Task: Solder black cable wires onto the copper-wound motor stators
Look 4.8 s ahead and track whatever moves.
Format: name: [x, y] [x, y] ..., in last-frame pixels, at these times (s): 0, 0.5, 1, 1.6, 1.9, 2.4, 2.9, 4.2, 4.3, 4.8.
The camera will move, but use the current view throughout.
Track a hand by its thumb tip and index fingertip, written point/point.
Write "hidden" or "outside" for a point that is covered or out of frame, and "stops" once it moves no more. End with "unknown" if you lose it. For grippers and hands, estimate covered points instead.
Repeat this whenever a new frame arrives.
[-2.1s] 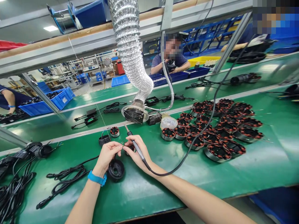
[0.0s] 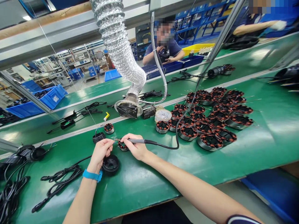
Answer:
soldering iron: [135, 141] [135, 141] [136, 140] [131, 140] [124, 142] [125, 143] [123, 146] [130, 142] [135, 137] [136, 139]
right hand: [125, 139]/[121, 143] [125, 139]/[122, 143] [127, 138]/[123, 141] [122, 136]/[118, 136] [117, 139]/[111, 135] [118, 140]/[112, 137] [119, 143]/[111, 140] [122, 137]/[117, 133] [125, 135]/[121, 134] [125, 139]/[123, 142]

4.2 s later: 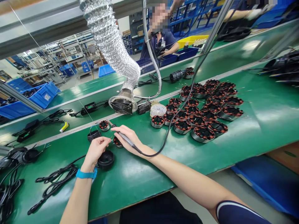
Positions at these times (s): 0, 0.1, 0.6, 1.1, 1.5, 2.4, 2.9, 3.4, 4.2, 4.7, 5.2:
soldering iron: [125, 138] [130, 133] [130, 136] [131, 135] [132, 134] [133, 134] [127, 139] [133, 140] [135, 137] [132, 137] [119, 141]
right hand: [117, 134]/[111, 131] [119, 132]/[116, 132] [120, 136]/[118, 139] [121, 135]/[118, 138] [121, 135]/[119, 138] [122, 133]/[119, 137] [118, 135]/[113, 132] [121, 139]/[118, 142] [123, 135]/[120, 138] [121, 134]/[117, 135] [112, 138]/[105, 132]

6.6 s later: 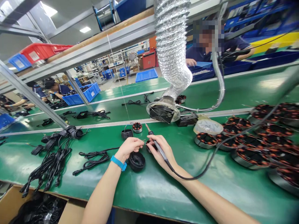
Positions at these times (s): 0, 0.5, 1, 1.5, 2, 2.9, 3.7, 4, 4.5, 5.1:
soldering iron: [158, 147] [167, 146] [173, 154] [175, 153] [177, 152] [158, 143] [157, 143] stops
right hand: [149, 143]/[146, 137] [158, 139]/[154, 137] [161, 146]/[155, 149] [163, 145]/[156, 148] [164, 144]/[158, 147] [150, 148]/[148, 133] [148, 149]/[148, 134] stops

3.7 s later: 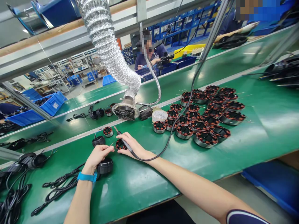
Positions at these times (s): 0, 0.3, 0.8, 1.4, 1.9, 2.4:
soldering iron: [126, 143] [126, 144] [125, 144] [126, 145] [125, 144] [147, 138]
thin solder wire: [90, 126] [91, 125] [91, 125] [92, 126] [97, 124] [100, 115]
left hand: [115, 147]/[113, 152] [115, 148]/[112, 151] [113, 145]/[112, 148] [113, 143]/[112, 146] [113, 140]/[113, 143] [97, 131]/[101, 134]
right hand: [119, 152]/[116, 138] [119, 152]/[116, 138] [119, 152]/[116, 138] [119, 152]/[116, 139] [118, 153]/[116, 138] [142, 137]/[136, 131]

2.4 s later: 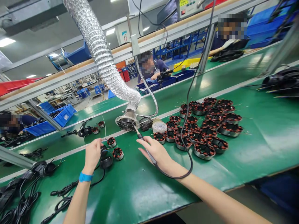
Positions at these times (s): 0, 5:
left hand: [102, 141]/[105, 144] [53, 171]/[54, 175]

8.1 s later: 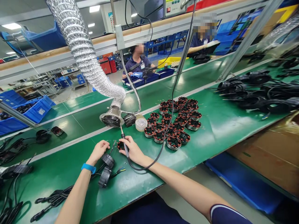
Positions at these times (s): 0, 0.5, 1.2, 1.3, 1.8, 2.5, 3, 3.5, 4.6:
soldering iron: [125, 145] [124, 144] [125, 147] [125, 146] [126, 142] [126, 142] [127, 143] [120, 141] [115, 144]
black cable bundle with round housings: [93, 179] [91, 183] [93, 187] [90, 189] [90, 183] [94, 183] [95, 184] [91, 182] [90, 186]
thin solder wire: [79, 126] [79, 126] [79, 126] [79, 126] [79, 126] [79, 126] [96, 125] [88, 127] [85, 129]
left hand: [109, 144]/[109, 147] [115, 141]/[114, 149] [113, 142]/[115, 150] [113, 145]/[115, 152] [118, 140]/[117, 147] [120, 143]/[120, 148] [122, 150]/[120, 153] [114, 146]/[112, 148] [114, 148]/[114, 151]
right hand: [121, 152]/[119, 141] [121, 150]/[120, 141] [118, 151]/[119, 143] [119, 150]/[119, 142] [122, 147]/[121, 139] [122, 147]/[121, 140] [122, 149]/[122, 139] [115, 146]/[114, 138] [115, 146]/[108, 142]

